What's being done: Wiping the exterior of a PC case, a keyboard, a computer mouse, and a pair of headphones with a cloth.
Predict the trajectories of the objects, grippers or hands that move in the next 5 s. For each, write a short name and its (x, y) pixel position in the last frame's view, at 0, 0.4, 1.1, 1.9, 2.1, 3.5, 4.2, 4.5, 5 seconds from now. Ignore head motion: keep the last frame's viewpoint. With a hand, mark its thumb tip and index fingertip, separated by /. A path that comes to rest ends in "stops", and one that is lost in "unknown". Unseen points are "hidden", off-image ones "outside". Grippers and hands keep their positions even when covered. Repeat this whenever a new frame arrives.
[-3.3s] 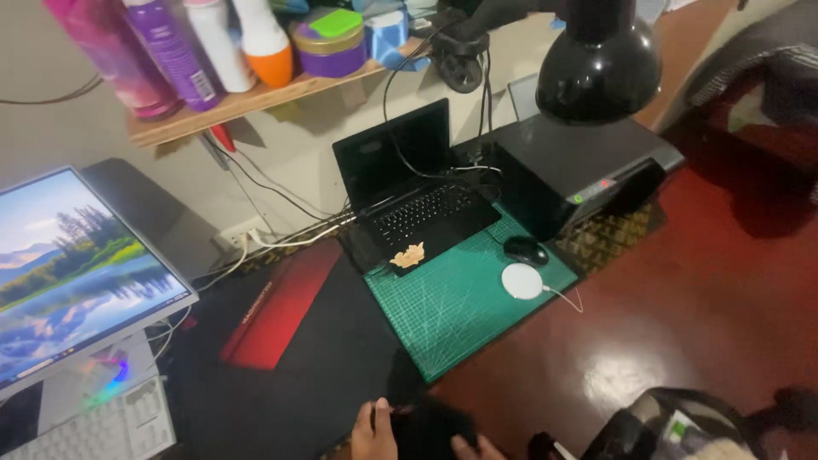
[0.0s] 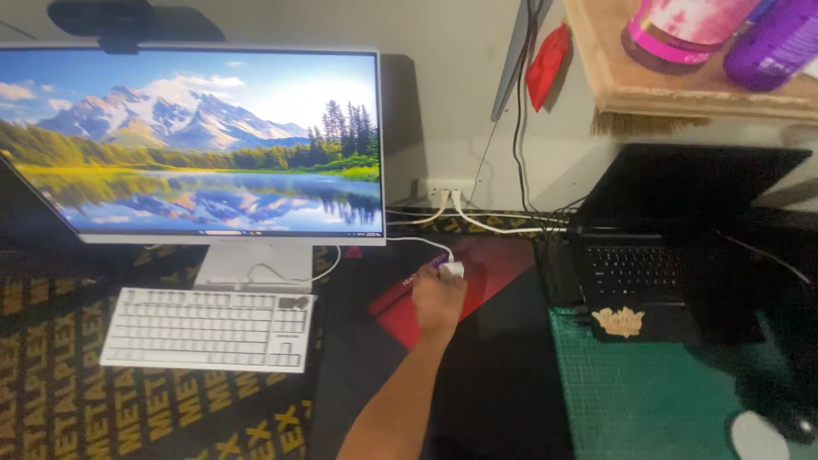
black cloth: hidden hidden hidden (462, 368) (445, 404) outside outside outside outside
white mouse charging dock with RGB light: (451, 270) (471, 270) (469, 262) (463, 270) stops
left hand: (455, 276)/(440, 277) (459, 311)/(450, 300) (405, 328)/(390, 296) (410, 344)/(404, 331) (421, 389)/(422, 389) outside outside outside outside

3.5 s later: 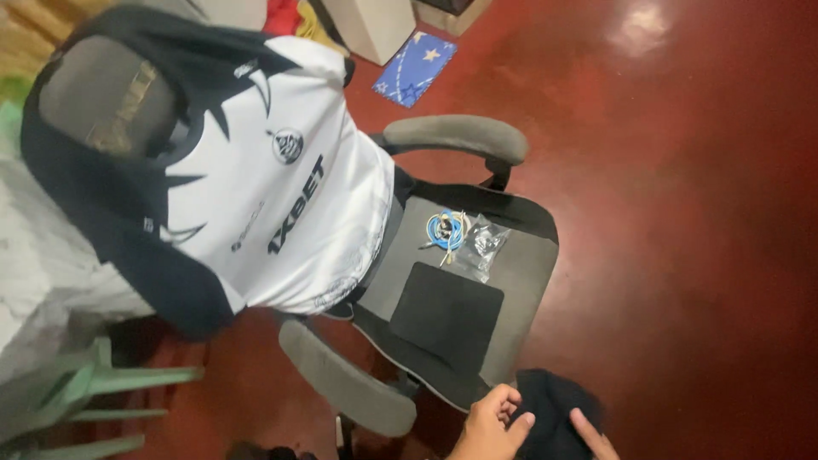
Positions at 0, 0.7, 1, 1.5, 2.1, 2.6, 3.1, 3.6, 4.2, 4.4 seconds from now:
black cloth: (555, 415) (452, 374) outside (447, 432) (465, 435) outside outside outside outside outside
left hand: (527, 415)/(516, 404) (389, 427)/(393, 425) outside outside outside outside outside outside outside outside
right hand: (573, 415)/(555, 399) (467, 357)/(455, 354) (434, 446)/(395, 441) (446, 416)/(450, 404) (493, 422)/(473, 418) (457, 454)/(471, 446) outside outside/(476, 455) outside outside

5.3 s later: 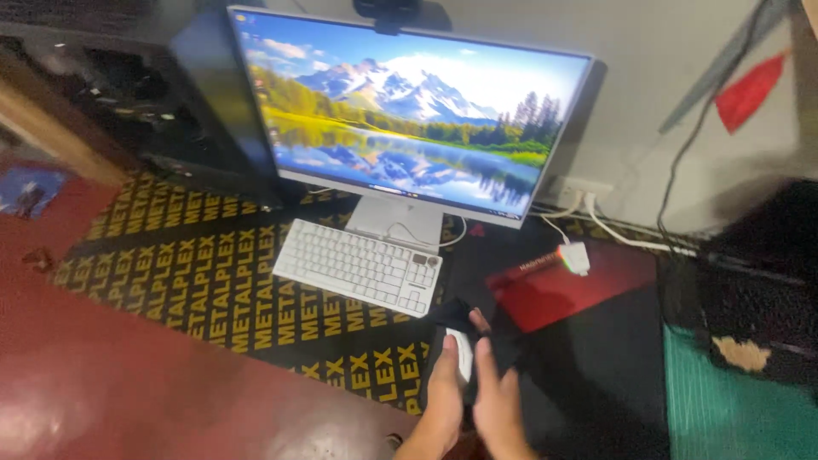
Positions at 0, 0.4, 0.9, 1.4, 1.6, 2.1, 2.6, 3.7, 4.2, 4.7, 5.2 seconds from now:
black cloth: (460, 326) (513, 355) (530, 354) (554, 382) (557, 356) (545, 382) (523, 427) (542, 381) stops
white computer mouse: (459, 356) (491, 383) (522, 376) (536, 363) (540, 379) (567, 378) (541, 375) (599, 287) (585, 235) (580, 235) (578, 241)
left hand: (446, 344)/(474, 342) (474, 362)/(502, 367) (521, 377)/(535, 369) (517, 358)/(543, 354) (527, 375)/(551, 373) (554, 372)/(569, 362) (540, 346)/(544, 351) (514, 325)/(521, 326) (493, 350)/(510, 337) (496, 342)/(513, 331) (493, 335)/(510, 326)
right hand: (481, 347)/(470, 321) (526, 337)/(512, 337) (552, 371)/(556, 341) (605, 408)/(601, 373) (583, 410)/(584, 371) (585, 409)/(583, 377) (562, 423)/(554, 405) (584, 305)/(618, 276) (569, 249)/(604, 222) (564, 249)/(598, 221) (570, 269)/(602, 227)

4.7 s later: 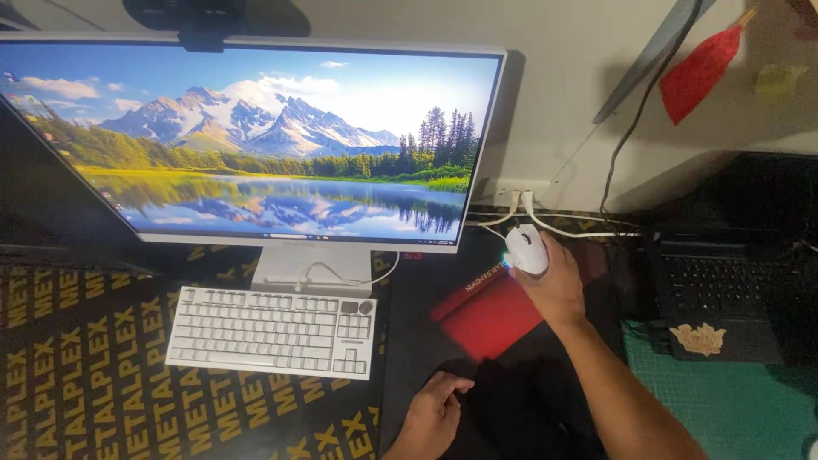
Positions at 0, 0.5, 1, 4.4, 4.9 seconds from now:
right hand: (512, 271)/(545, 232) (522, 291)/(550, 238) (542, 325)/(567, 291) unknown

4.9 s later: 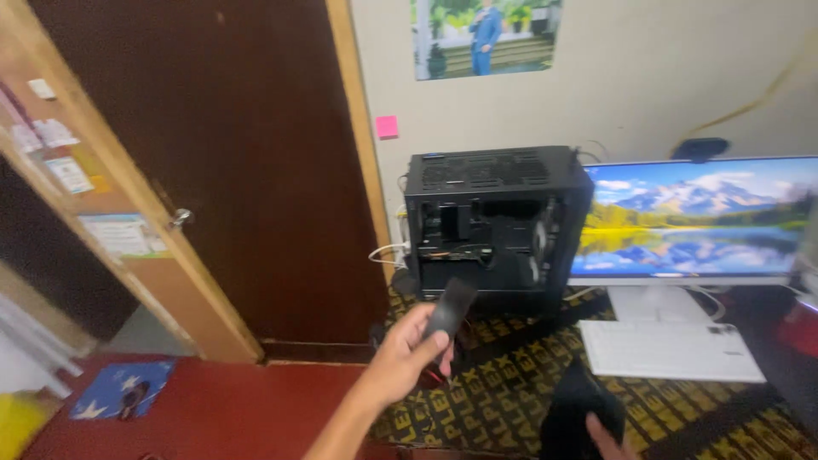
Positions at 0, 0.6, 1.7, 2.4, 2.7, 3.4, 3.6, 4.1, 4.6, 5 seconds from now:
black cloth: hidden (632, 406) (633, 377) (642, 444) (618, 457) (630, 450) (625, 453) (666, 439) (603, 446) (598, 434)
black and red headphones: (432, 339) (590, 439) (610, 440) (588, 404) (570, 419) (576, 414) (572, 425) (586, 436) (574, 415) (580, 413)
left hand: (447, 334)/(453, 320) (558, 392)/(574, 414) (583, 379)/(608, 386) (554, 329)/(565, 330) (542, 338)/(556, 342) (531, 369)/(555, 389) (550, 393)/(576, 404) (550, 391)/(580, 391) (542, 383)/(574, 383) (553, 393)/(577, 392)

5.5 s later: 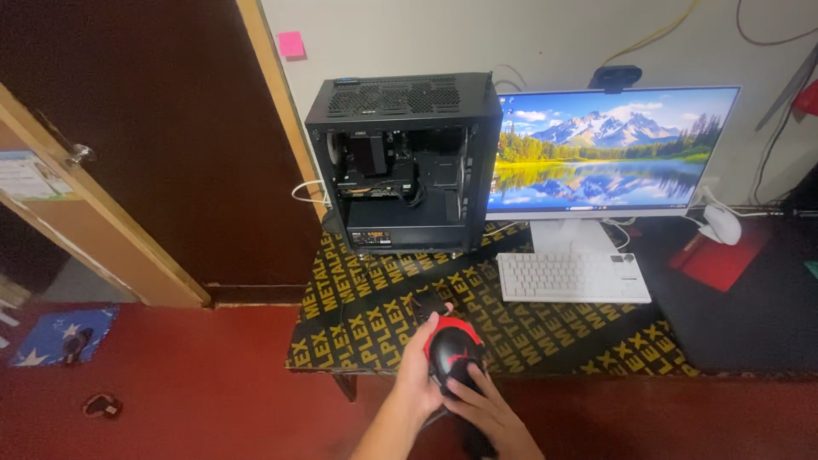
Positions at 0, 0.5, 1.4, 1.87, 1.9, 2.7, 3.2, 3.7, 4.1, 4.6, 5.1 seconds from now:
black cloth: (470, 409) (504, 423) (482, 336) (517, 354) (520, 347) (594, 319) (425, 327) (430, 362) (446, 360) (489, 373) (468, 314)
black and red headphones: (452, 351) (454, 354) (457, 346) (434, 354) (434, 354) (421, 350) (434, 361) (429, 342) (426, 332) (446, 341) (450, 344)
left hand: (430, 314)/(451, 309) (417, 307)/(449, 297) (433, 334)/(444, 326) (401, 329)/(441, 318) (402, 330)/(443, 322) (385, 314)/(433, 310) (415, 334)/(451, 328) (422, 334)/(453, 329) (434, 327)/(457, 321) (416, 311)/(450, 300) (422, 314)/(455, 307)
right hand: (472, 435)/(455, 400) (516, 377)/(489, 398) (461, 322)/(463, 330) (492, 277)/(478, 283) (498, 269)/(483, 275) (569, 252)/(546, 259) (442, 336)/(438, 300) (442, 377)/(430, 340) (449, 355)/(441, 322) (503, 365)/(495, 343) (474, 339)/(473, 325)

